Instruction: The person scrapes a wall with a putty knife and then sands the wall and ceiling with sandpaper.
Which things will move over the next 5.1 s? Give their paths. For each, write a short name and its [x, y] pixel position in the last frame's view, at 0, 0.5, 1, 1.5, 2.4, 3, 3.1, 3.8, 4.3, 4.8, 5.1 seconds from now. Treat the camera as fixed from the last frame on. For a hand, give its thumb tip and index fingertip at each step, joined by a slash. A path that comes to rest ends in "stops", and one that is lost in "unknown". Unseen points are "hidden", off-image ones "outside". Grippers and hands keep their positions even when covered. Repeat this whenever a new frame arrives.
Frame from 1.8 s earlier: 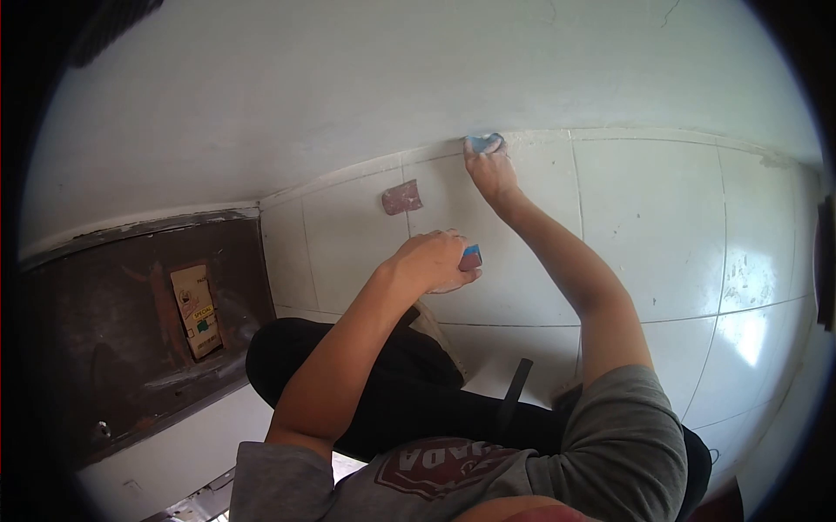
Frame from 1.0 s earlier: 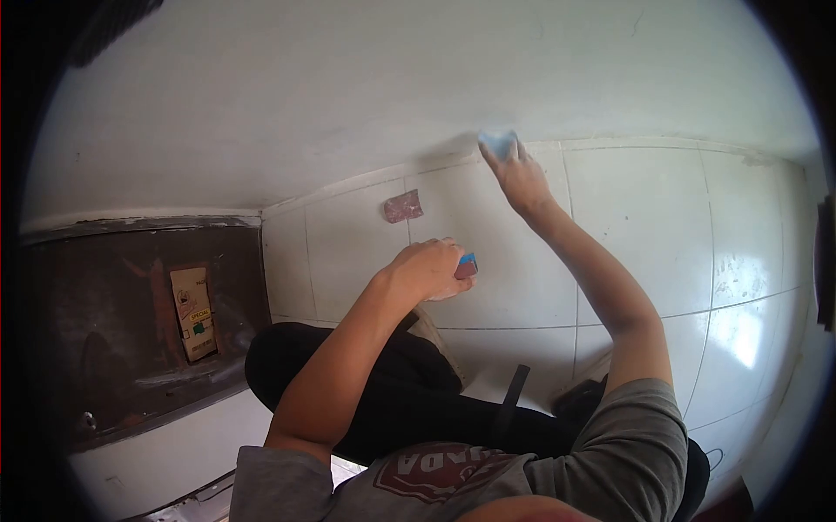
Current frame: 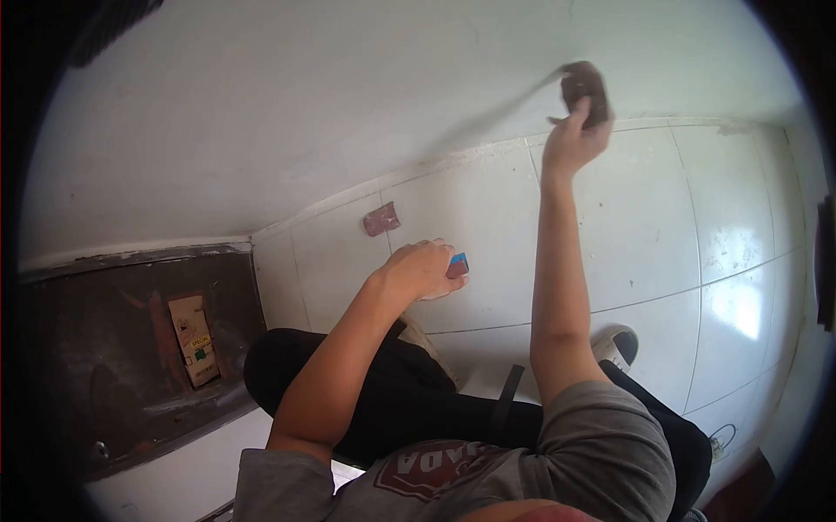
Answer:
folded blue-backed sandpaper sheet: [584, 91] [549, 160] [554, 91] [608, 72] [760, 64] hidden hidden hidden hidden hidden [715, 38]
rolled red and blue sandpaper: [457, 265] [461, 261] [486, 252] [475, 261] [550, 133] [516, 157] [506, 163] [493, 162] [525, 155] [545, 145] [540, 159]
left hand: [462, 279]/[444, 269] [466, 276]/[445, 264] [493, 269]/[471, 257] [488, 280]/[462, 268] [585, 153]/[535, 143] [544, 178]/[495, 169] [534, 181]/[487, 173] [520, 179]/[475, 172] [552, 174]/[510, 162] [569, 164]/[536, 146] [565, 174]/[528, 159]
right hand: [586, 97]/[593, 90] [550, 157]/[551, 162] [552, 89]/[550, 89] [604, 61]/[603, 62] [759, 62]/[757, 57] unknown

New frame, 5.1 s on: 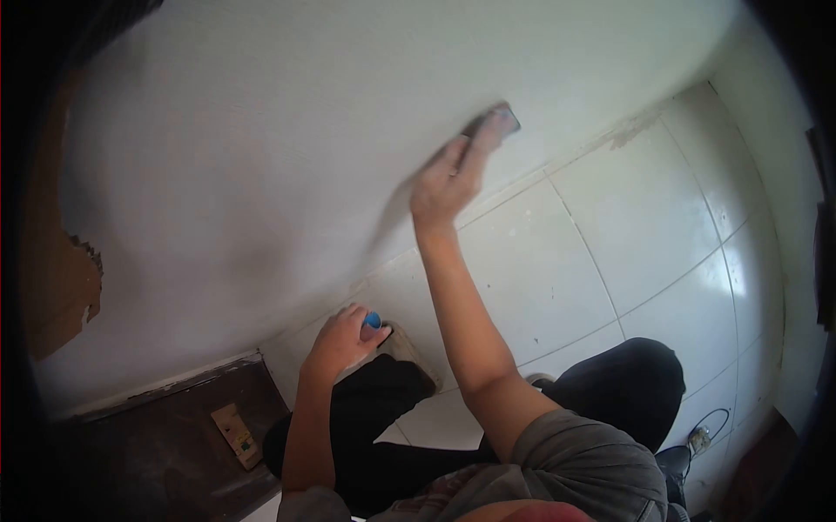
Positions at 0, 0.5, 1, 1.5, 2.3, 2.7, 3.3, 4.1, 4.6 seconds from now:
folded blue-backed sandpaper sheet: [494, 125] [388, 109] [392, 115] [430, 137] [444, 151] [422, 118] [414, 117] [396, 185] [401, 173]
rolled red and blue sandpaper: [371, 325] [354, 332] [368, 314] [367, 295] [367, 301] [355, 282] [347, 278] [273, 278] [271, 271]
left hand: [387, 332]/[367, 324] [376, 342]/[360, 336] [382, 330]/[362, 316] [377, 314]/[359, 302] [377, 316]/[360, 301] [367, 293]/[352, 279] [357, 283]/[340, 273] [283, 260]/[268, 270] [279, 256]/[267, 266]
right hand: [457, 140]/[496, 111] [362, 151]/[388, 99] [369, 160]/[386, 111] [416, 160]/[433, 120] [416, 174]/[430, 138] [375, 136]/[410, 87] [384, 138]/[402, 88] [378, 201]/[398, 168] [383, 192]/[411, 159]

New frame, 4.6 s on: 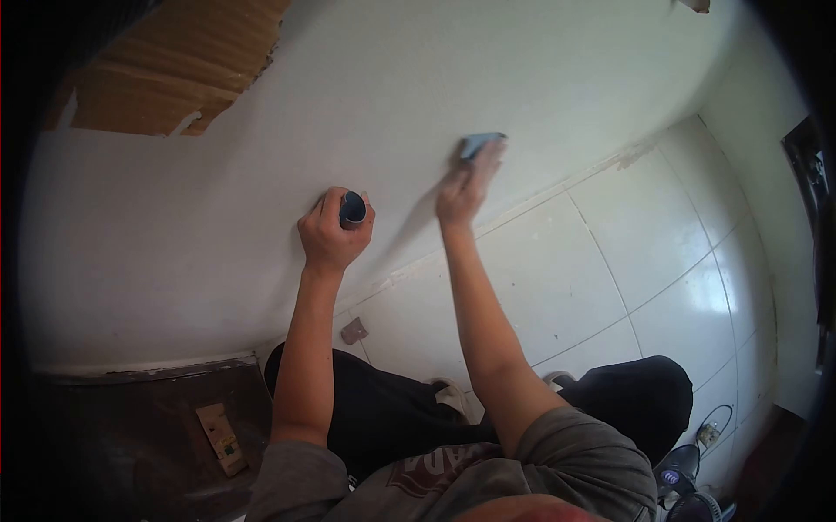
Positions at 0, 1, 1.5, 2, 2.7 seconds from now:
folded blue-backed sandpaper sheet: [481, 147] [476, 103] [457, 95] [452, 110] [478, 126]
rolled red and blue sandpaper: [351, 210] [353, 203] [362, 200] [368, 204] [369, 206]
left hand: [363, 197]/[349, 203] [366, 192]/[350, 199] [376, 188]/[358, 196] [380, 195]/[365, 197] [382, 193]/[368, 196]
right hand: [463, 162]/[491, 138] [450, 131]/[477, 91] [436, 135]/[443, 90] [433, 143]/[443, 102] [474, 154]/[491, 125]

